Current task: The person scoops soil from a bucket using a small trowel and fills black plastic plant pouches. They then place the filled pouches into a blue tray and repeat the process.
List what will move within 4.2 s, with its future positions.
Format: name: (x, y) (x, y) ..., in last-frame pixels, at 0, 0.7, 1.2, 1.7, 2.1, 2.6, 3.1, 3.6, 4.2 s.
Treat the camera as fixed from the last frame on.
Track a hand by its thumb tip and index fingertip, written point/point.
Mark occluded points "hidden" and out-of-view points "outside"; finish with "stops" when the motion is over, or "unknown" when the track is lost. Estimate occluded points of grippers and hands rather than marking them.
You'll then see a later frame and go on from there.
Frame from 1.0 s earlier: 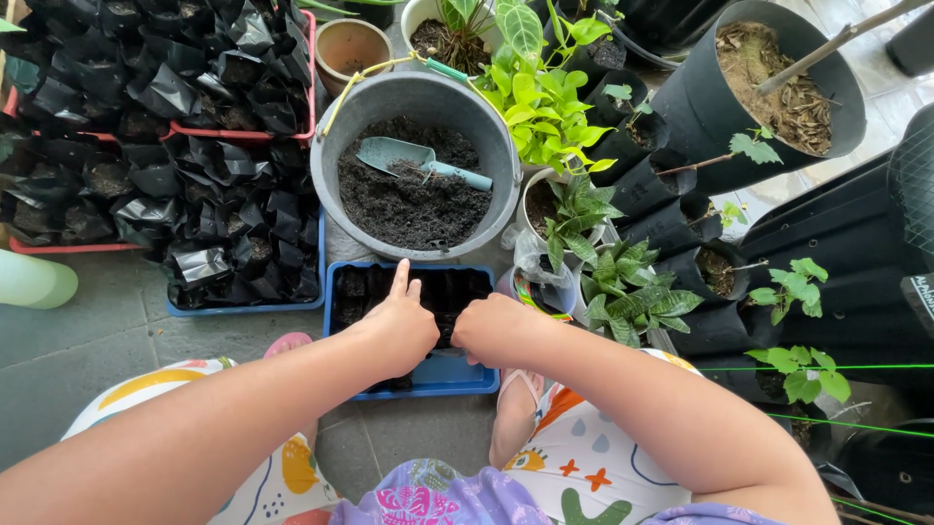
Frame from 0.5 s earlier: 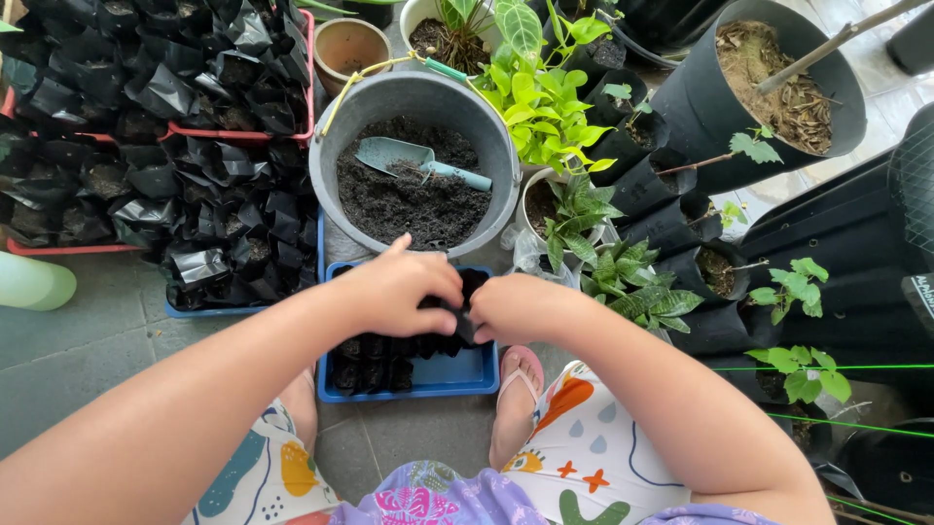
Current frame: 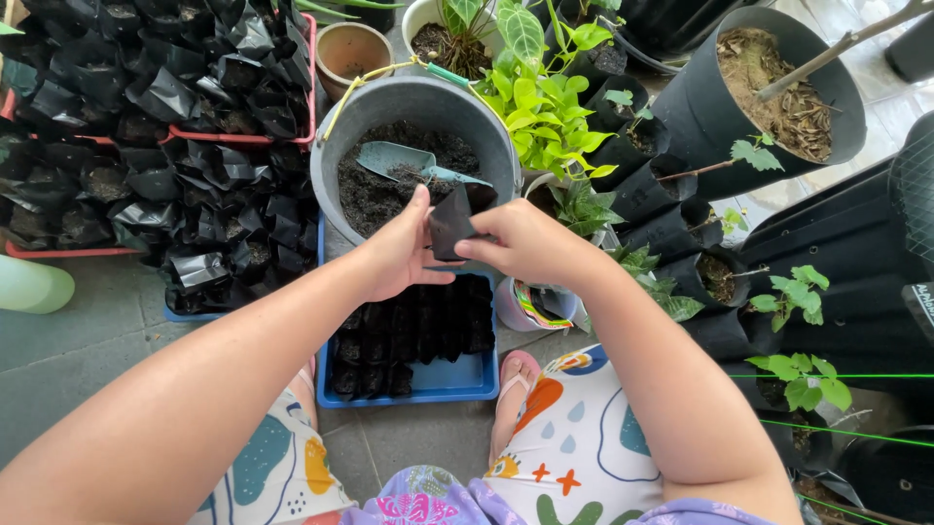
black plastic plant pouch: (451, 226) (388, 149) (379, 133) (360, 119) (362, 119) (375, 144) (392, 168) (377, 184) (407, 199)
metal spoon: hidden hidden hidden hidden hidden (473, 224) (500, 226) (508, 198) (472, 180)
left hand: (419, 186)/(462, 210) (342, 117)/(373, 128) (338, 91)/(378, 113) (309, 84)/(349, 100) (309, 79)/(351, 98) (329, 99)/(367, 104) (357, 133)/(387, 127) (344, 155)/(367, 151) (381, 170)/(406, 166)
right hand: (465, 251)/(484, 262) (435, 255)/(436, 240) (416, 238)/(424, 242) (375, 215)/(371, 215) (395, 221)/(400, 229) (493, 201)/(479, 212) (542, 208)/(521, 214) (564, 171)/(536, 180) (522, 146)/(492, 162)

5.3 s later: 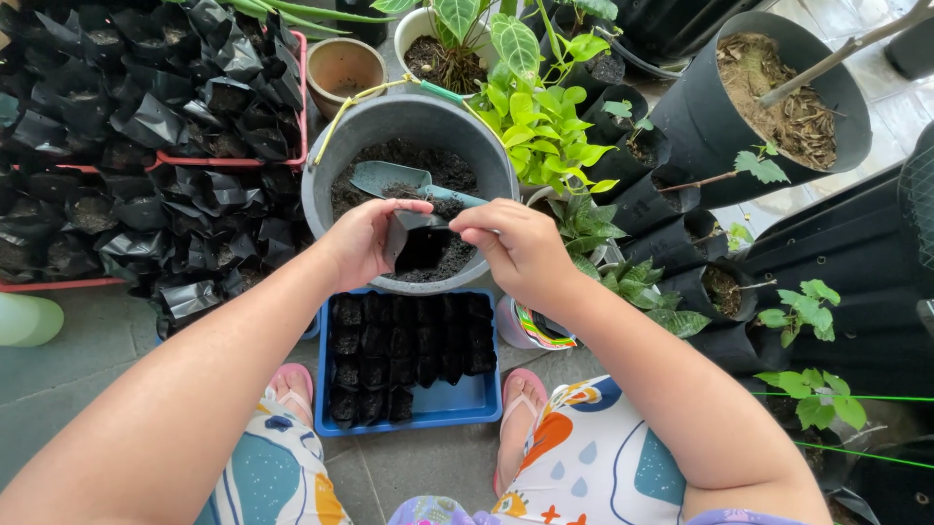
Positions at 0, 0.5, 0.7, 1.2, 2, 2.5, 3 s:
black plastic plant pouch: (417, 242) (386, 218) (370, 212) (386, 219) (377, 220) stops
metal spoon: (464, 217) (495, 179) (491, 204) (475, 233) (487, 239) (497, 238) (500, 223)
left hand: (391, 200)/(428, 201) (352, 195)/(381, 200) (335, 187)/(367, 193) (349, 183)/(383, 195) (347, 177)/(385, 183) (344, 183)/(380, 187) (337, 181)/(371, 186)
right hand: (470, 224)/(457, 230) (538, 177)/(515, 180) (498, 196)/(498, 199) (481, 236)/(479, 235) (524, 220)/(505, 225) (533, 217)/(516, 223) (546, 201)/(525, 208)

